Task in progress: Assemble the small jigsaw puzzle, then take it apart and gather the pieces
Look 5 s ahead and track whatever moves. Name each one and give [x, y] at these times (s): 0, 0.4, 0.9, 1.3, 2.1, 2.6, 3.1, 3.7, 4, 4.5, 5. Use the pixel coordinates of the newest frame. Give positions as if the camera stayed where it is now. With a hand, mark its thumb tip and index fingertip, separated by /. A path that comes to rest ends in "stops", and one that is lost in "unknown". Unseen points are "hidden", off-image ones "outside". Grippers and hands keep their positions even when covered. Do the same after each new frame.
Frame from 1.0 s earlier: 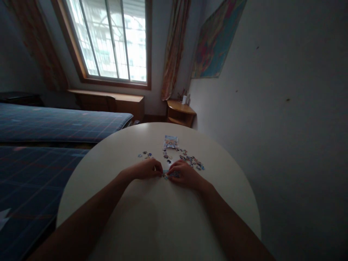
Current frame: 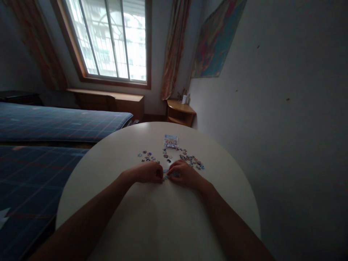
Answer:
small multicolored jigsaw piece: [164, 152] [164, 152] [164, 152] [164, 152] [164, 152] [164, 152] [164, 152] [164, 152] [165, 154] [166, 157] [167, 163]
left hand: [161, 183]/[160, 180] [161, 184]/[161, 182] [162, 181]/[162, 180] [152, 162]/[153, 159] [144, 155]/[146, 154] [144, 156]/[148, 154] [157, 154]/[162, 151] [162, 154]/[163, 154] [157, 156]/[158, 156] [165, 158]/[165, 159] [167, 166]/[165, 167]
right hand: [170, 178]/[168, 176] [170, 178]/[167, 177] [170, 178]/[168, 176] [169, 178]/[167, 174] [194, 161]/[194, 158] [170, 165]/[167, 158] [179, 161]/[176, 161] [180, 159]/[177, 156] [179, 160]/[177, 158] [174, 161]/[172, 158] [169, 164]/[167, 163]

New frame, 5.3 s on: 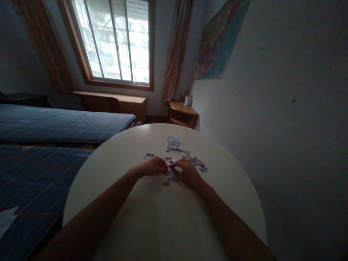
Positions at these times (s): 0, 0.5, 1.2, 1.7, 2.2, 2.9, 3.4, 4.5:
small multicolored jigsaw piece: [168, 169] [166, 177] stops
left hand: [168, 172]/[167, 172] [164, 177]/[163, 180] [160, 179]/[159, 182] [161, 178]/[159, 180] [161, 179]/[160, 180] [163, 177]/[162, 177] [164, 177]/[162, 175] [142, 156]/[142, 155]
right hand: [172, 169]/[169, 168] [170, 186]/[169, 180] [169, 185]/[171, 184] [170, 185]/[171, 182] [169, 185]/[169, 177] [168, 184]/[168, 177] [168, 184]/[169, 178] [174, 173]/[171, 164]

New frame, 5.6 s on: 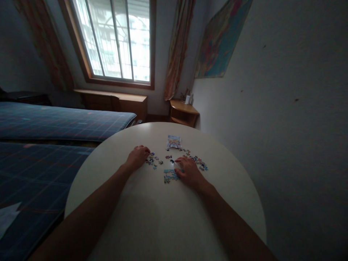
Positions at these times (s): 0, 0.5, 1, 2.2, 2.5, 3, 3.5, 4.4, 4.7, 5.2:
small bluish jigsaw piece: hidden hidden [145, 156] [170, 159] [173, 162] [173, 163] [172, 166] [172, 166] [171, 166] [172, 171]
left hand: [148, 153]/[149, 154] [144, 150]/[147, 150] [145, 156]/[143, 156] [170, 161]/[169, 163] [173, 167]/[171, 168] [173, 166]/[172, 169] [171, 169]/[171, 169] [170, 168]/[170, 166] [171, 166]/[169, 165] [170, 169]/[169, 168]
right hand: [176, 170]/[175, 162] [177, 167]/[175, 163] [181, 165]/[177, 163] [174, 165]/[173, 163] [176, 162]/[175, 164] [174, 164]/[172, 165] [175, 167]/[172, 166] [175, 167]/[171, 164] [174, 170]/[170, 166] [175, 173]/[172, 172]

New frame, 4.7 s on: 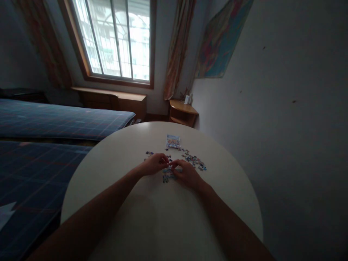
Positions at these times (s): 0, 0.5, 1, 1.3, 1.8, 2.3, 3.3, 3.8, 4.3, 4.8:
small bluish jigsaw piece: [170, 166] [171, 171] [172, 173] [171, 173] [171, 173] [171, 174] hidden hidden hidden hidden
left hand: [170, 165]/[168, 165] [168, 169]/[168, 168] [167, 170]/[169, 171] [166, 170]/[169, 171] [167, 170]/[169, 171] [163, 169]/[165, 166] [162, 166]/[163, 164] [160, 163]/[161, 162] [160, 163]/[161, 162] [160, 162]/[163, 158]
right hand: [173, 170]/[168, 165] [173, 173]/[171, 171] [173, 177]/[171, 171] [173, 177]/[170, 171] [173, 176]/[171, 172] [173, 176]/[170, 173] [195, 161]/[192, 160] [200, 163]/[201, 164] [199, 161]/[200, 164] [203, 158]/[203, 159]

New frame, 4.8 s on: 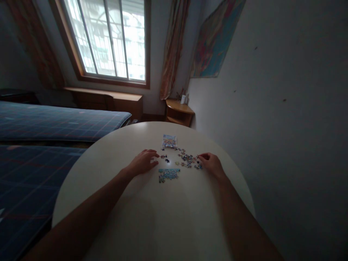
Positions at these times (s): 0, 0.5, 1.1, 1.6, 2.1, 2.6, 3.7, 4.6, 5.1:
right hand: [199, 157]/[200, 157] [199, 158]/[200, 158] [203, 157]/[204, 156] [186, 163]/[184, 160] [183, 160]/[181, 156] [179, 164]/[178, 160] [188, 160]/[184, 158] [188, 161]/[186, 160] [189, 161]/[188, 160]

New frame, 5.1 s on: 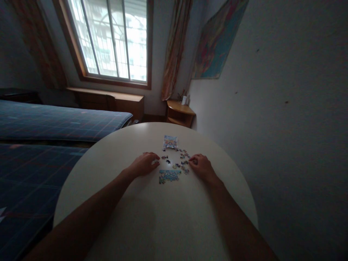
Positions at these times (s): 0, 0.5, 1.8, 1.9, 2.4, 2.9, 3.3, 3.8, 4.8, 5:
left hand: [158, 163]/[159, 160] [158, 163]/[159, 160] [158, 163]/[159, 159] [158, 162]/[159, 160] [157, 159]/[160, 157] [147, 155]/[147, 154] stops
right hand: [190, 162]/[189, 161] [186, 162]/[186, 161] [197, 161]/[197, 161] [197, 161]/[197, 160] [202, 159]/[200, 159] [206, 160]/[205, 159] [198, 161]/[198, 160] [196, 162]/[195, 161] [194, 165]/[195, 163] [193, 165]/[195, 163]

